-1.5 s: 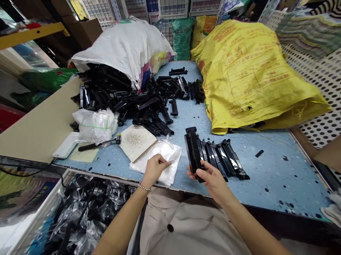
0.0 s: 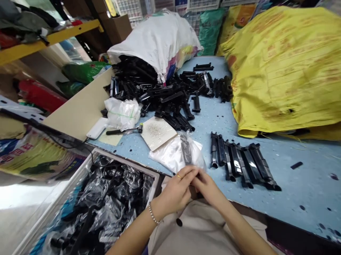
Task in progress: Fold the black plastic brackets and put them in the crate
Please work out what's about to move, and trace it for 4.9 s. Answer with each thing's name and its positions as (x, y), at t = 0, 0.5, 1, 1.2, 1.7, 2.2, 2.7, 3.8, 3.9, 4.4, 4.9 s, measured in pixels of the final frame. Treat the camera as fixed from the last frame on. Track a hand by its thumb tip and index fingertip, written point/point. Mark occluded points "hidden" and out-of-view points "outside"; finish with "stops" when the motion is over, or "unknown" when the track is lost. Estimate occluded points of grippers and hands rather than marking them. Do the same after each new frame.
black plastic bracket set: (217, 150) (217, 150) (217, 150) (213, 148) (217, 139) (213, 162) (190, 159) hidden hidden hidden hidden
black plastic bracket set: (232, 161) (232, 161) (232, 161) (232, 161) (232, 161) (232, 161) (232, 161) (223, 158) (222, 158) (219, 152) (207, 144)
clear plastic bag: hidden hidden hidden (179, 151) (182, 155) (181, 156) (187, 154) hidden hidden hidden hidden
left hand: (189, 189)/(202, 173) (126, 212)/(129, 210) unknown
right hand: (191, 174)/(189, 174) (182, 186)/(178, 183) (219, 155)/(224, 157) (216, 156)/(223, 156) (218, 154)/(215, 156) (213, 173)/(208, 174) (188, 172)/(189, 174) (230, 167)/(232, 159) (231, 165)/(232, 158) (223, 161)/(217, 160) (209, 152)/(207, 154)

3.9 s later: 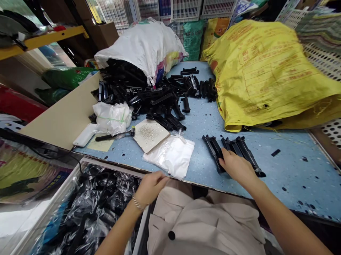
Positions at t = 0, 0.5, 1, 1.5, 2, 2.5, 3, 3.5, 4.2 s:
black plastic bracket set: (214, 152) (209, 146) (198, 140) (195, 140) (191, 143) (200, 147) (180, 157) hidden hidden
black plastic bracket set: (231, 147) (231, 147) (231, 147) (231, 147) (231, 147) (231, 147) (231, 147) (231, 147) (220, 158)
clear plastic bag: (172, 154) (174, 152) (174, 153) (174, 153) (174, 155) (176, 155) (178, 154) (114, 194) hidden
left hand: (168, 180)/(165, 187) (182, 158)/(178, 161) (182, 160)/(175, 156) (182, 161)/(177, 156) (172, 155)/(175, 153) (168, 160)/(175, 152) (191, 186)/(203, 167) (122, 207)/(128, 204) (188, 163)/(187, 162)
right hand: (222, 159)/(223, 152) (214, 154)/(209, 154) (201, 148)/(200, 150) (200, 148)/(197, 151) (196, 150)/(193, 151) (205, 156)/(199, 156) (190, 170)/(189, 170) (185, 175)/(179, 172) (230, 165)/(228, 157)

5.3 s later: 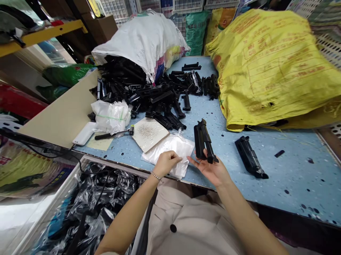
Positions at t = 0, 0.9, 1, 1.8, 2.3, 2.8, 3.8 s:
black plastic bracket set: (204, 142) (191, 171) (176, 159) hidden hidden hidden hidden
black plastic bracket set: (250, 157) (250, 157) (250, 157) (250, 157) (246, 148) (235, 173) (190, 176)
left hand: (180, 158)/(176, 163) (172, 174)/(185, 155) (177, 185)/(193, 164) unknown
right hand: (206, 152)/(206, 153) (190, 176)/(186, 177) (183, 171)/(182, 172) (197, 176)/(191, 172) (242, 149)/(250, 144) (237, 171)/(241, 162) (191, 179)/(184, 182)

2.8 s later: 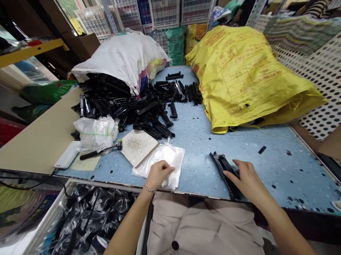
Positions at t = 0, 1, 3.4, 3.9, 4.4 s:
black plastic bracket set: (226, 175) (182, 187) hidden hidden hidden
clear plastic bag: (164, 163) (165, 164) (67, 240) hidden hidden
left hand: (173, 169)/(170, 172) (157, 174)/(164, 158) (70, 243)/(69, 242) (149, 162)/(151, 156) (180, 165)/(173, 149)
right hand: (228, 173)/(231, 163) (185, 189)/(178, 193) unknown

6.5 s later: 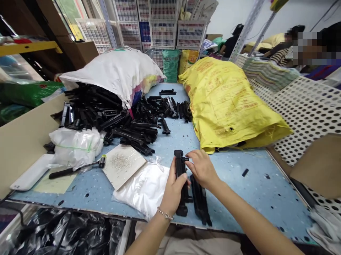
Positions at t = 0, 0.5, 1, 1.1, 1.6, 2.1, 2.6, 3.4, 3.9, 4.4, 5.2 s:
black plastic bracket set: (181, 183) (176, 174) (220, 197) stops
black plastic bracket set: hidden hidden (167, 127) (173, 138) (180, 183) (168, 188) (208, 200) stops
black plastic bracket set: hidden hidden hidden hidden hidden hidden (162, 161) (172, 185) (189, 204) (196, 202) (196, 202)
black plastic bracket set: hidden hidden hidden hidden hidden hidden hidden hidden (145, 145) (174, 187) (175, 191)
left hand: (185, 172)/(175, 159) (177, 167)/(177, 161) (180, 173)/(176, 162) (171, 160)/(169, 152) (181, 167)/(181, 170) (171, 173)/(162, 166) (165, 168)/(155, 157) (171, 170)/(172, 167) (182, 188)/(180, 173) (178, 178)/(167, 162) (181, 186)/(167, 170)
right hand: (187, 165)/(186, 162) (186, 184)/(188, 190) (169, 130)/(168, 134) (178, 142)/(174, 148) (190, 159)/(187, 164) (172, 159)/(172, 163) (169, 170)/(167, 156) (181, 209)/(183, 205) (144, 138)/(148, 139) (181, 173)/(180, 167) (206, 201)/(204, 202)

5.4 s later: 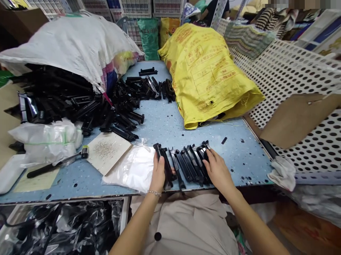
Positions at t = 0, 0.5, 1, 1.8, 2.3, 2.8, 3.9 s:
black plastic bracket set: (176, 169) (176, 169) (176, 169) (176, 169) (176, 169) (177, 169) (141, 156)
black plastic bracket set: (164, 165) (170, 160) (159, 150) (147, 176) hidden hidden hidden
clear plastic bag: (133, 169) (133, 169) (133, 169) (134, 171) outside hidden hidden
left hand: (163, 155)/(158, 151) (158, 172)/(156, 166) (146, 171)/(143, 176) (140, 193)/(149, 170) outside (94, 228)/(89, 241) (143, 176)/(141, 180)
right hand: (205, 159)/(205, 150) (173, 182)/(172, 168) (163, 161)/(159, 163) (155, 178)/(151, 191) (139, 223)/(130, 211) (185, 171)/(186, 165) (152, 164)/(153, 165)

